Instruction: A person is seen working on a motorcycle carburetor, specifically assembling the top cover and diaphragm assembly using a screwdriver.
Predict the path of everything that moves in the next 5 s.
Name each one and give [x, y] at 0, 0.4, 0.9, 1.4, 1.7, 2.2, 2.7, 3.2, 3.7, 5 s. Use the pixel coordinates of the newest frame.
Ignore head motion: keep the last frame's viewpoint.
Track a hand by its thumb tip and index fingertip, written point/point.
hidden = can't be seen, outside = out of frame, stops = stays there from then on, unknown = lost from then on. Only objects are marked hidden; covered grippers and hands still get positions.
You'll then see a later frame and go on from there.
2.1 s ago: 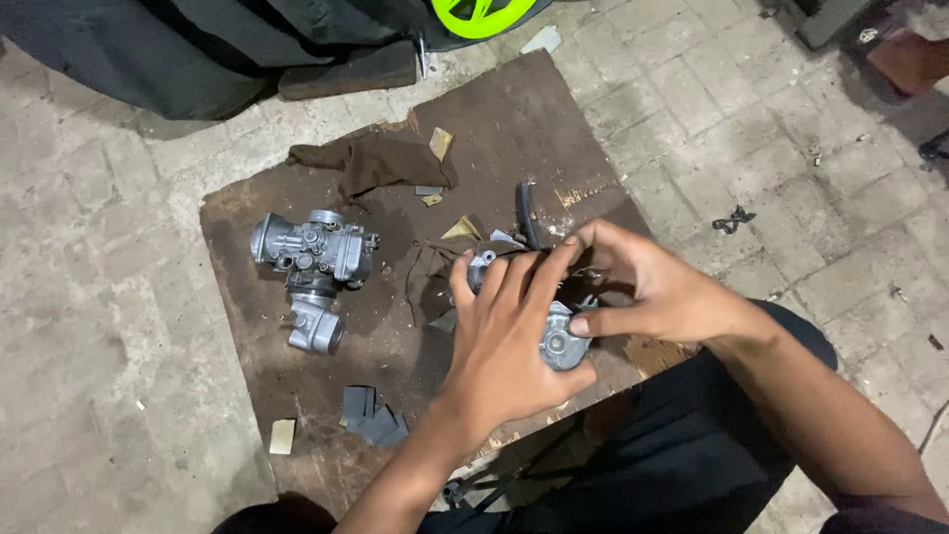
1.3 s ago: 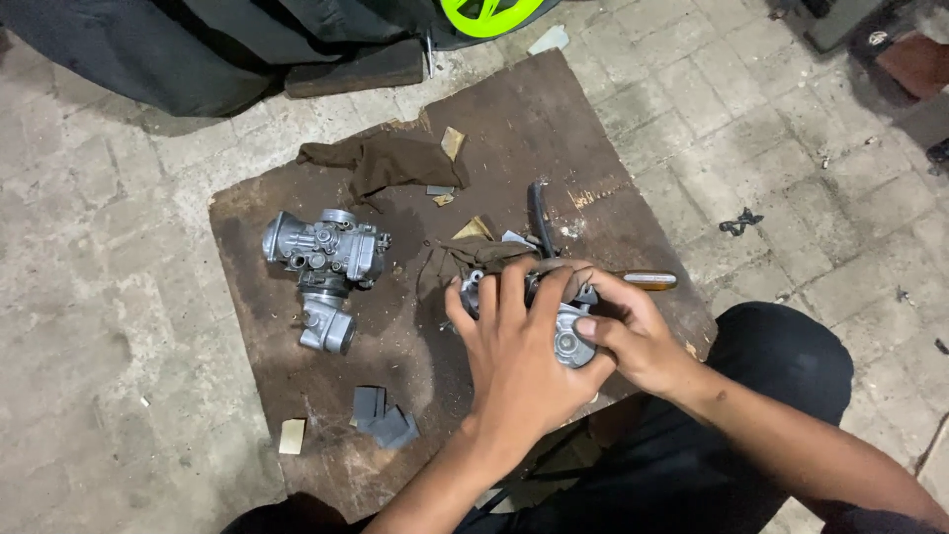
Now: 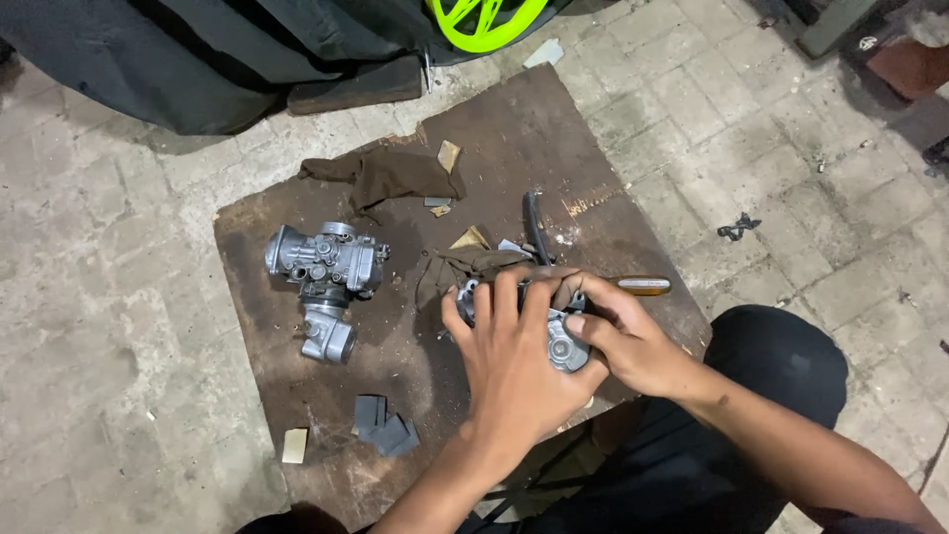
left hand: [595, 352]/[562, 289] [599, 357]/[556, 298] [595, 359]/[560, 294] [598, 367]/[560, 300] [597, 366]/[564, 297] [595, 365]/[563, 296] [595, 371]/[564, 288] [595, 374]/[557, 283] [587, 363]/[534, 278] [583, 363]/[535, 286]
right hand: [575, 323]/[551, 309] [582, 336]/[552, 307] [574, 337]/[553, 314] [574, 340]/[567, 320] [572, 339]/[570, 323] [583, 348]/[570, 324] [584, 340]/[569, 326] [585, 350]/[569, 320] [575, 349]/[553, 313] [574, 359]/[543, 309]

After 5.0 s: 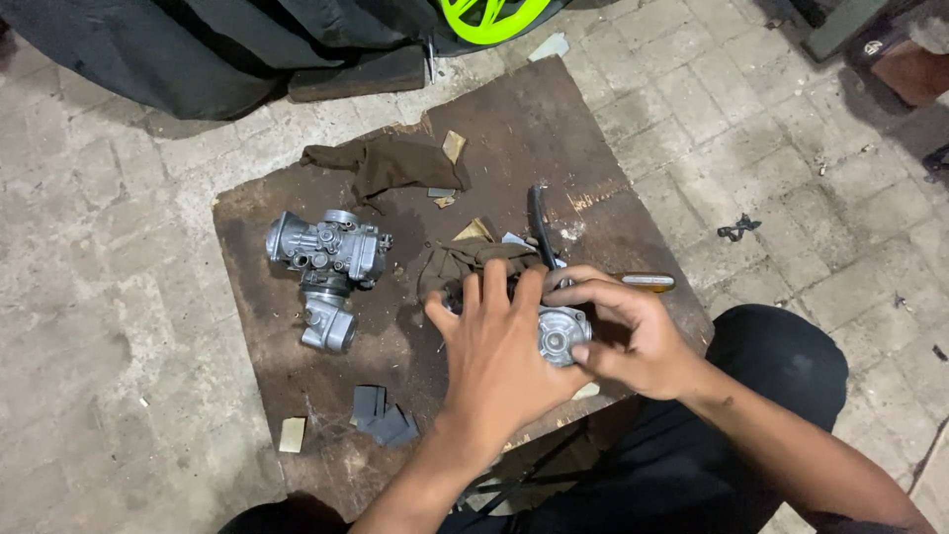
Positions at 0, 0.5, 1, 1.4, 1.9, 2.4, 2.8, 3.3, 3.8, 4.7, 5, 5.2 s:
left hand: [587, 359]/[539, 281] [586, 366]/[537, 279] [580, 359]/[540, 271] [602, 363]/[538, 282] [595, 370]/[528, 305] [589, 350]/[540, 301] [599, 345]/[540, 301] [591, 354]/[543, 309] [593, 358]/[541, 311] [599, 351]/[543, 306] [603, 359]/[541, 307] [615, 368]/[535, 310]
right hand: [578, 356]/[548, 305] [583, 326]/[554, 307] [582, 327]/[571, 316] [593, 327]/[593, 315] [599, 328]/[593, 320] [599, 336]/[603, 336] [593, 315]/[590, 312] [598, 334]/[587, 314] [588, 332]/[586, 318] [584, 314]/[590, 317] [596, 337]/[592, 318] [593, 334]/[592, 320]

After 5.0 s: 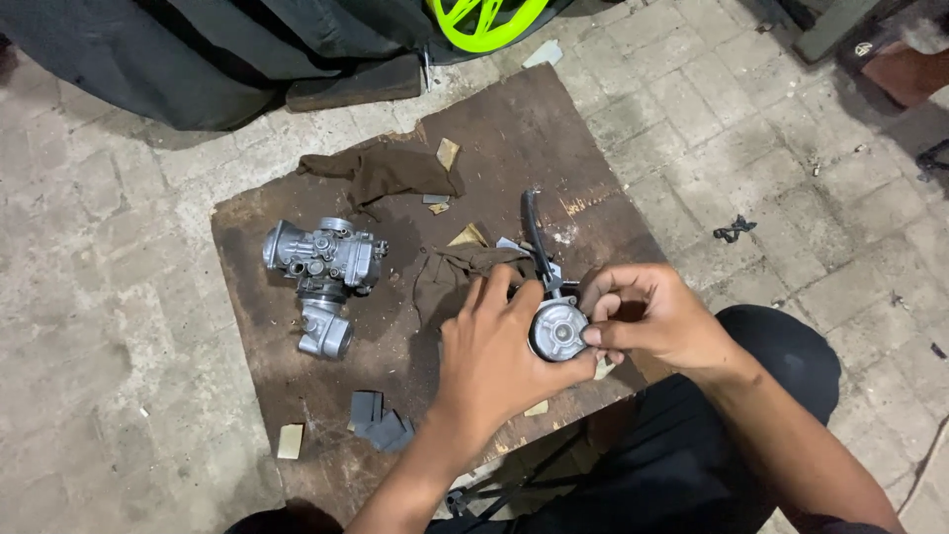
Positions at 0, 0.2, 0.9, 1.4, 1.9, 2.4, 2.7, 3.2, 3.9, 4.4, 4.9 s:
left hand: [597, 359]/[535, 309] [609, 368]/[530, 312] [603, 363]/[530, 308] [603, 363]/[531, 306] [605, 364]/[529, 310] [612, 366]/[535, 314] [612, 367]/[542, 322] stops
right hand: [591, 338]/[585, 320] [587, 335]/[586, 321] [590, 350]/[586, 320] [582, 344]/[584, 319] [586, 345]/[586, 321] [579, 330]/[585, 322] [578, 338]/[593, 329] [587, 359]/[586, 327] [585, 357]/[584, 325] [573, 334]/[596, 333] [588, 348]/[595, 334]

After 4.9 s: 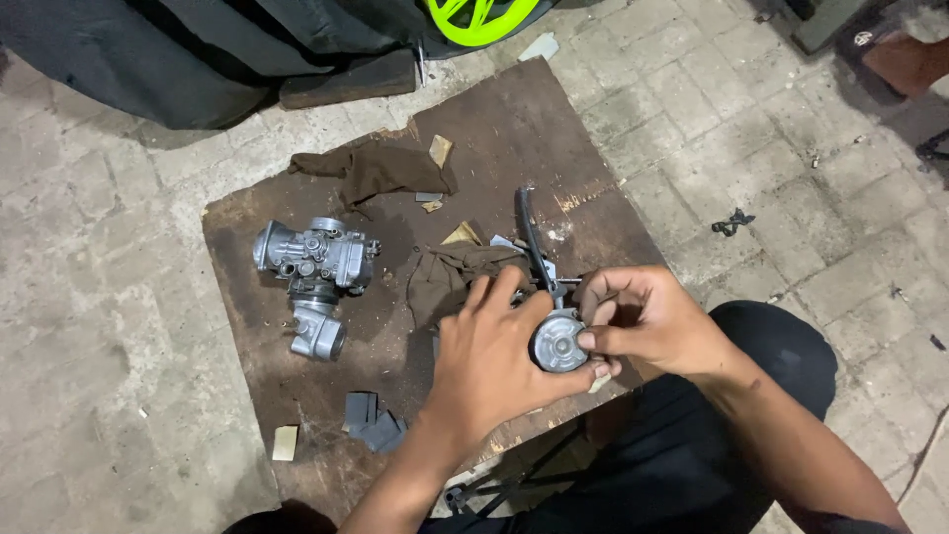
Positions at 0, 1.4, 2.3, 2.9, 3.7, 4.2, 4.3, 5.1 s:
left hand: [598, 366]/[541, 322] [587, 371]/[544, 309] [594, 380]/[561, 306] [594, 381]/[556, 314] [595, 379]/[557, 314] [602, 383]/[559, 309] [592, 383]/[562, 309] [577, 374]/[546, 308]
right hand: [584, 344]/[590, 330] [575, 338]/[562, 303] [567, 340]/[571, 327] [583, 343]/[574, 325] [566, 342]/[568, 326] [573, 356]/[582, 329] [568, 365]/[587, 330] [563, 354]/[569, 322]

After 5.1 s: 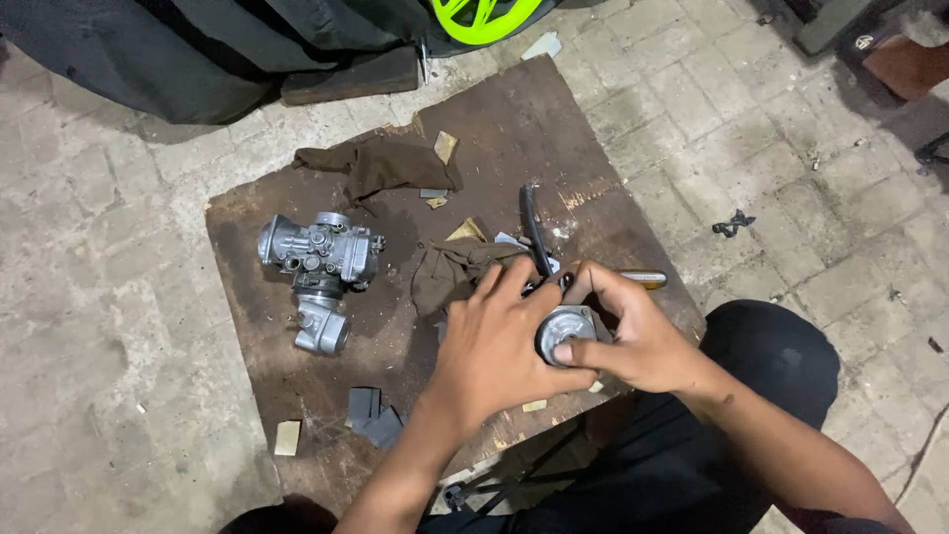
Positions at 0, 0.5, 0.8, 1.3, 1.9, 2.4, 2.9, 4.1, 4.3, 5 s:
right hand: [566, 352]/[573, 321] [564, 347]/[569, 316] [563, 342]/[570, 320] [567, 359]/[572, 321] [568, 366]/[569, 321] [563, 334]/[574, 321] [570, 354]/[568, 319] [570, 355]/[567, 316] [572, 333]/[564, 311] [581, 329]/[569, 315]

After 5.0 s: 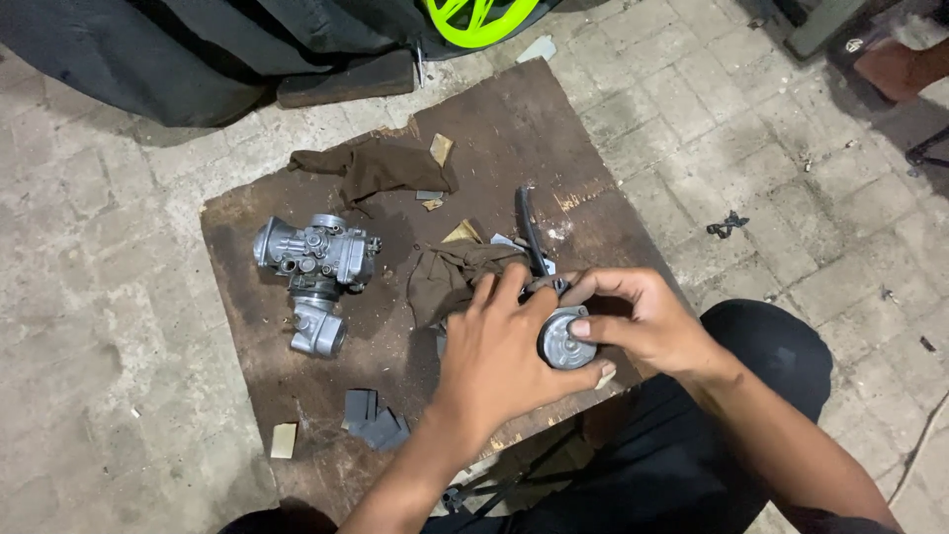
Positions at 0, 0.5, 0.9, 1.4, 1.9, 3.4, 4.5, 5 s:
left hand: [596, 370]/[547, 310] [594, 378]/[560, 313] [594, 376]/[558, 310] [593, 376]/[558, 303] [588, 372]/[545, 309] [585, 386]/[554, 300] [579, 396]/[551, 319] [584, 388]/[558, 313]
right hand: [579, 332]/[567, 318] [571, 347]/[570, 326] [567, 346]/[570, 324] [584, 348]/[568, 321] [586, 348]/[562, 316] [578, 345]/[557, 321] [588, 352]/[563, 332] [579, 338]/[570, 331]

